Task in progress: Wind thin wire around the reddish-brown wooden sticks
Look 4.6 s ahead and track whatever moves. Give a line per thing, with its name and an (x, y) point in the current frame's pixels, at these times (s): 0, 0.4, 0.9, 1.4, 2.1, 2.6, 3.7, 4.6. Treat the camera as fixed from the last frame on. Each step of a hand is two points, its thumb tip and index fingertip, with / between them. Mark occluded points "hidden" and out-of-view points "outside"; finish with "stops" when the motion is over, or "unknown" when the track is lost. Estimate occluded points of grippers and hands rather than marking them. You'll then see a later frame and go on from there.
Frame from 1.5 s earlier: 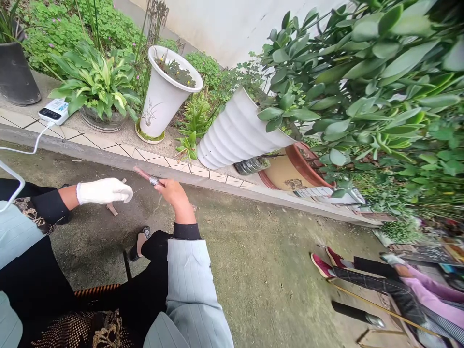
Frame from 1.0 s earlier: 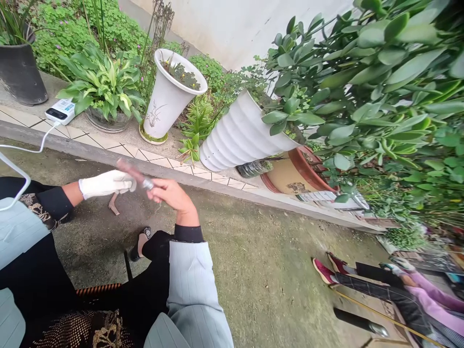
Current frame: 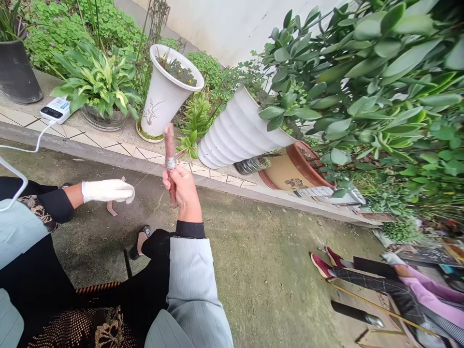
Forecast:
straight reddish-brown stick with wire coil: (170, 164) (142, 203) (139, 197) (146, 191) (154, 170) (132, 209) (150, 175) (149, 177)
curved reddish-brown stick: (110, 207) (110, 207) (110, 207) (104, 210) (95, 214) (86, 219) (109, 211) (117, 207)
thin silver wire: (143, 179) (139, 181) (133, 183) (137, 182) (142, 180) hidden hidden hidden
left hand: (134, 197)/(127, 204) (129, 191)/(119, 197) (128, 175)/(122, 184) unknown
right hand: (167, 170)/(161, 171) (147, 205)/(150, 208) (145, 203)/(141, 203) (148, 195)/(149, 198) (155, 175)/(154, 179) (141, 211)/(138, 212) (151, 183)/(146, 183) (149, 186)/(149, 189)

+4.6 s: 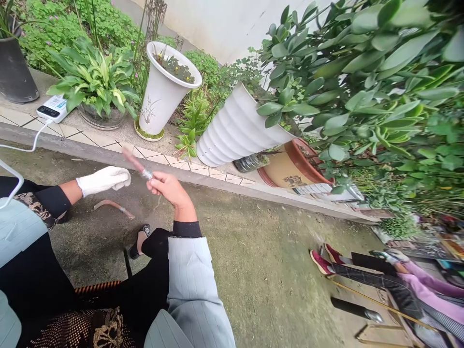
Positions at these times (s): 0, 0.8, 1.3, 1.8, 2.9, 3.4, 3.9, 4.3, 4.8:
straight reddish-brown stick with wire coil: (147, 175) (136, 200) (144, 184) (170, 160) (158, 162) (129, 213) (156, 166) (132, 209) (163, 166)
curved reddish-brown stick: (115, 205) (117, 201) (119, 199) (116, 199) hidden (119, 200) (117, 204) (105, 209) (118, 209)
thin silver wire: hidden (130, 186) (137, 178) (144, 170) (141, 177) (127, 198) (141, 179) (129, 199) (145, 180)
left hand: (130, 179)/(127, 187) (125, 176)/(122, 182) (130, 194)/(120, 199) (131, 183)/(129, 192) unknown
right hand: (148, 184)/(148, 187) (141, 210)/(132, 207) (146, 191)/(148, 193) (167, 164)/(162, 165) (158, 169)/(152, 171) (137, 217)/(136, 219) (155, 173)/(153, 176) (139, 212)/(140, 214) (162, 173)/(161, 175)

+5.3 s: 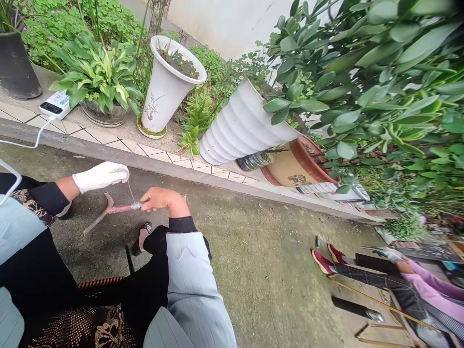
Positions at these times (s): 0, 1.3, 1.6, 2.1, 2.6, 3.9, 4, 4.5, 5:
straight reddish-brown stick with wire coil: (137, 206) (169, 160) (156, 175) (159, 164) (143, 193) (134, 207) (133, 204) (147, 184) (150, 169)
curved reddish-brown stick: (102, 216) (121, 205) (115, 209) (116, 206) (116, 203) (107, 196) (107, 197) (118, 202) (108, 221)
thin silver wire: (131, 191) (149, 178) (147, 175) (143, 171) hidden (128, 188) (128, 188) (133, 182) (138, 177)
left hand: (127, 176)/(125, 180) (135, 192)/(130, 201) (132, 190)/(128, 196) (132, 182)/(130, 189) (129, 191)/(123, 193) (124, 169)/(123, 174) (126, 171)/(124, 176) (133, 198)/(125, 201) unknown
right hand: (143, 209)/(144, 212) (167, 164)/(164, 168) (157, 181)/(157, 181) (157, 171)/(153, 173) (146, 198)/(147, 201) (142, 211)/(136, 212) (142, 208)/(135, 208) (148, 191)/(150, 192) (151, 176)/(149, 178)

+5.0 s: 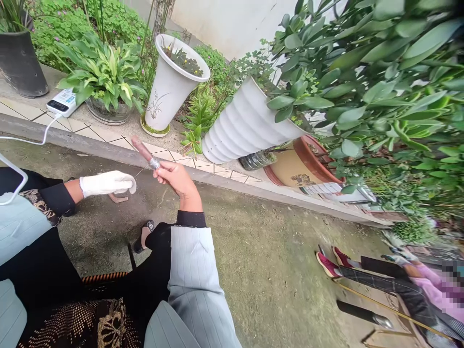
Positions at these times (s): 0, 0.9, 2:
straight reddish-brown stick with wire coil: (154, 164) (116, 240) (159, 188)
curved reddish-brown stick: (112, 215) (92, 254) hidden
thin silver wire: (141, 172) hidden (136, 201)
right hand: (154, 172)/(152, 174) (124, 246)/(120, 243) (155, 198)/(154, 200)

